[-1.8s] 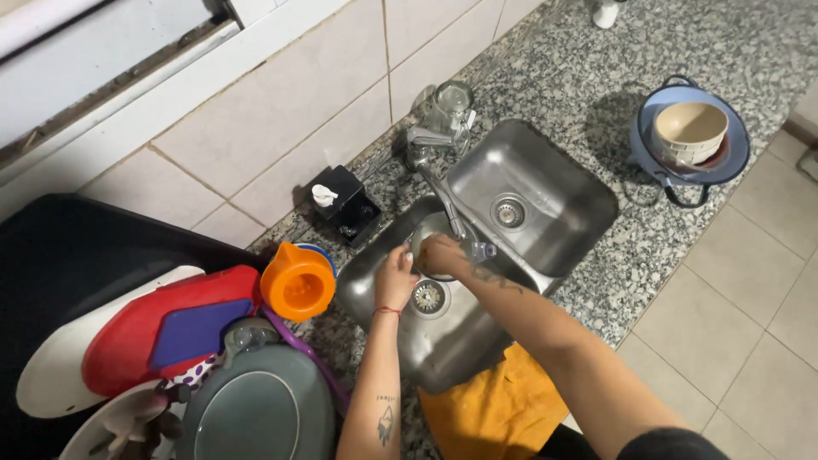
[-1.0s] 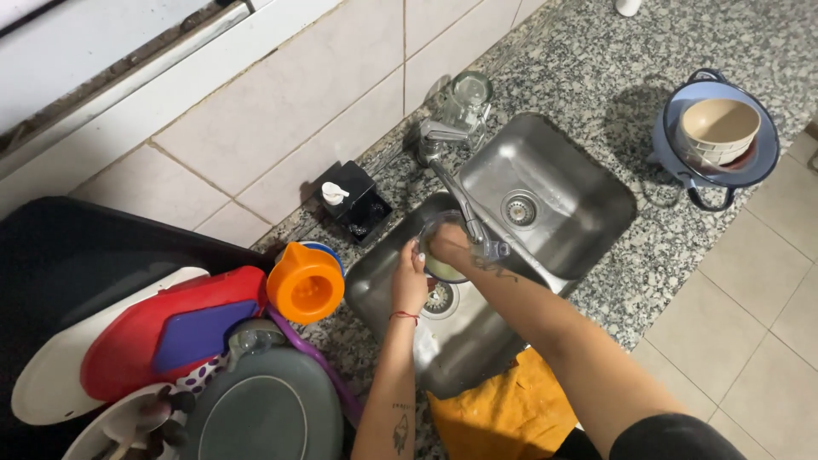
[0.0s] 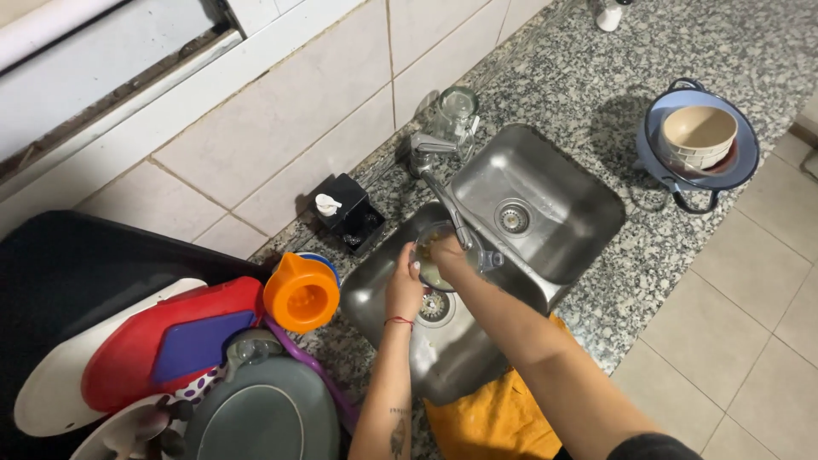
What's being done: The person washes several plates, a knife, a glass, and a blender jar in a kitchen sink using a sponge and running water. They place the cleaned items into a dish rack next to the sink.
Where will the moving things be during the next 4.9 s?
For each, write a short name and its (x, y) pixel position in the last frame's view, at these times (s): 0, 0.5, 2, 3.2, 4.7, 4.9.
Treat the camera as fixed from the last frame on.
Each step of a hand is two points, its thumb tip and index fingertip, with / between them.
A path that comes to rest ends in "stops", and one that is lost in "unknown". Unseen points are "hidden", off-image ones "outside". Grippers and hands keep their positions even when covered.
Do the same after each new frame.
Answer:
clear blender jar: (446, 256) (449, 255) (473, 287) (485, 314) (471, 272) (474, 270)
yellow sponge: (427, 252) hidden (503, 220) stops
left hand: (412, 264)/(410, 243) (419, 267)/(415, 241) (462, 339)/(438, 312) (426, 309)/(432, 309) (456, 305)/(433, 268) (458, 301)/(435, 266)
right hand: (426, 246)/(429, 245) (429, 261)/(431, 260) (534, 291)/(520, 264) (470, 342)/(487, 330) (500, 282)/(495, 288) (503, 281)/(499, 290)

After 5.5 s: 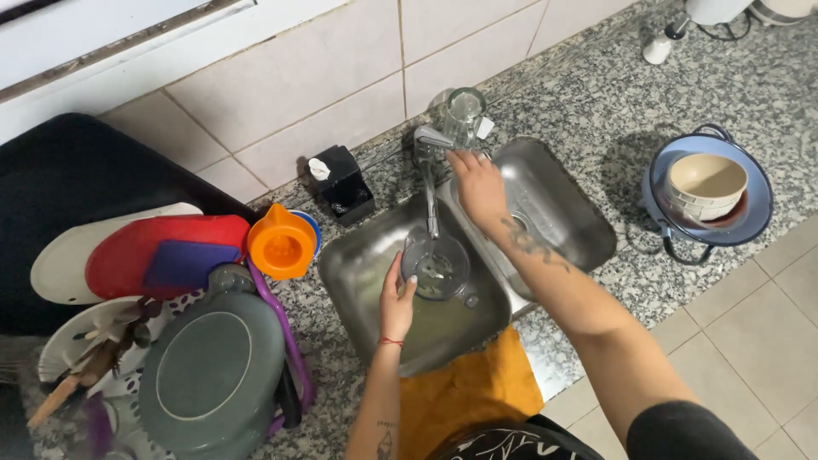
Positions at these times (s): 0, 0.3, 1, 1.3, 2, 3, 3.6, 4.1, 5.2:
clear blender jar: (436, 266) (436, 266) (432, 262) (430, 250) (427, 249) (440, 253) (435, 253) (422, 271) (512, 275)
left hand: (414, 279)/(399, 254) (416, 279)/(397, 265) (410, 282)/(394, 256) (396, 323)/(383, 303) (431, 386)/(436, 380) (402, 358)/(408, 348) (448, 164)/(444, 122) (369, 198)/(370, 191) (409, 303)/(401, 286)
right hand: (459, 182)/(451, 160) (441, 140)/(428, 128) (449, 280)/(454, 284) (454, 258)/(454, 265) (450, 267)/(446, 277) (465, 273)/(459, 279) (458, 269)/(451, 276) (448, 291)/(448, 294) (515, 292)/(547, 281)

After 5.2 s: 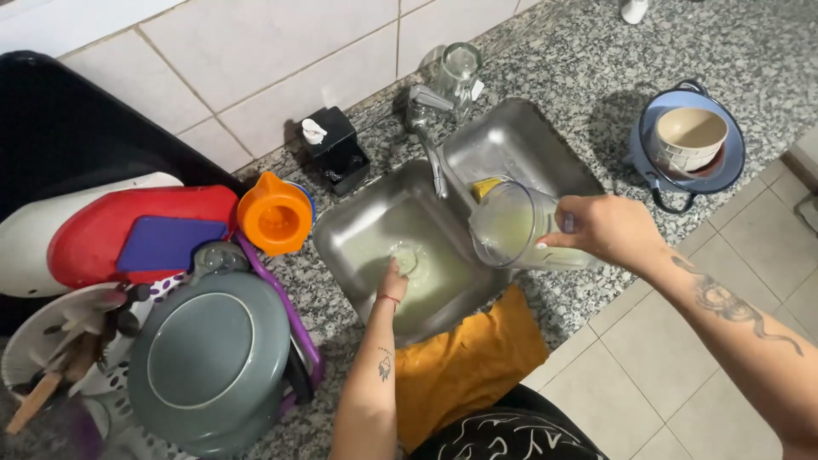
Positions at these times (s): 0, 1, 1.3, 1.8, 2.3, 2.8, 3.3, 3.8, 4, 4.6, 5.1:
clear blender jar: (527, 230) (550, 195) (545, 199) (514, 238) (482, 280) (425, 236) (437, 244) stops
yellow sponge: (486, 189) (486, 189) (486, 189) (486, 189) (486, 189) (486, 189) (491, 189) (491, 172) (462, 116) (335, 156) (341, 170)
left hand: (406, 274)/(396, 258) (418, 290)/(410, 282) (417, 296)/(416, 290) (435, 288)/(432, 253) (431, 299)/(421, 261) (424, 298)/(408, 265) (399, 289)/(392, 265) (380, 261)/(378, 246) (333, 192)/(325, 161) (299, 132)/(309, 119) (304, 144)/(309, 111)
right hand: (541, 243)/(571, 229) (497, 240)/(501, 238) (496, 218)/(526, 206) (551, 286)/(546, 275) (526, 321)/(522, 310) (454, 271)/(458, 267) (517, 187)/(506, 168) (494, 163)/(501, 162) (469, 104)/(479, 98) (342, 136)/(347, 141) (354, 156)/(353, 164)

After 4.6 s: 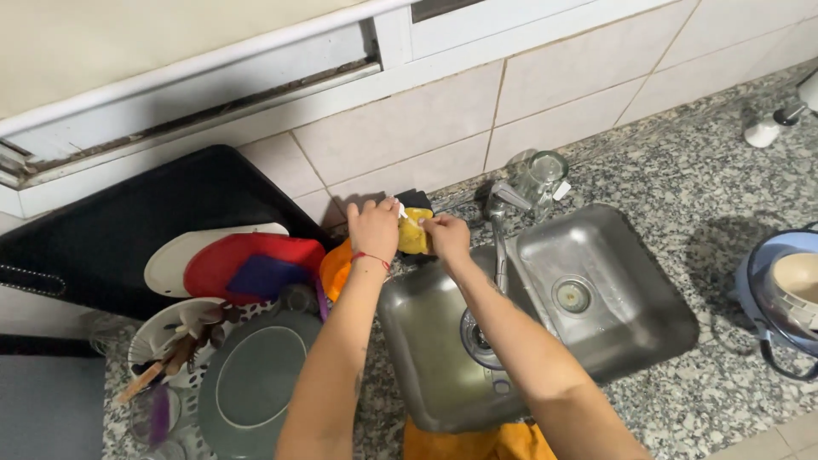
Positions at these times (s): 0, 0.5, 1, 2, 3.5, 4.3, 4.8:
clear blender jar: (486, 337) (486, 337) (486, 337) (486, 337) (475, 313) (461, 324) (502, 341)
yellow sponge: (414, 231) (418, 245) (499, 320) (492, 302) (542, 282) (485, 288) (506, 313)
left hand: (387, 212)/(398, 202) (387, 224)/(398, 198) (514, 212)/(520, 186) (507, 406)/(495, 379) (473, 350)/(455, 349) (456, 348)/(441, 356) (481, 368)/(463, 360)
right hand: (421, 221)/(425, 225) (428, 239)/(426, 245) (495, 311)/(500, 302) (483, 287)/(480, 295) (536, 290)/(536, 283) (491, 275)/(476, 277) (499, 294)/(486, 300)

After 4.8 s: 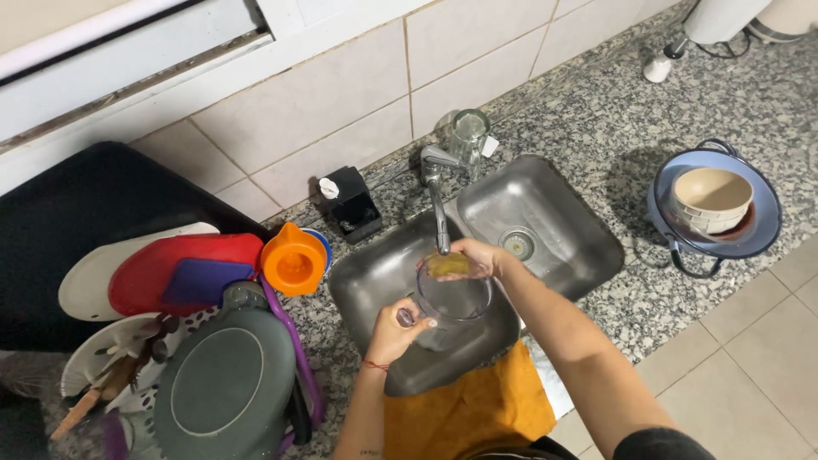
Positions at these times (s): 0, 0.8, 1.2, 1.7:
clear blender jar: (451, 294) (453, 271) (441, 266) (450, 281)
yellow sponge: (449, 266) (456, 244) (460, 231) hidden
left hand: (434, 322)/(416, 318) (455, 285)/(441, 283) (453, 258)/(449, 256) (429, 246)/(440, 259)
right hand: (441, 250)/(432, 258) (443, 225)/(443, 229) (463, 227)/(458, 228) (449, 268)/(439, 250)

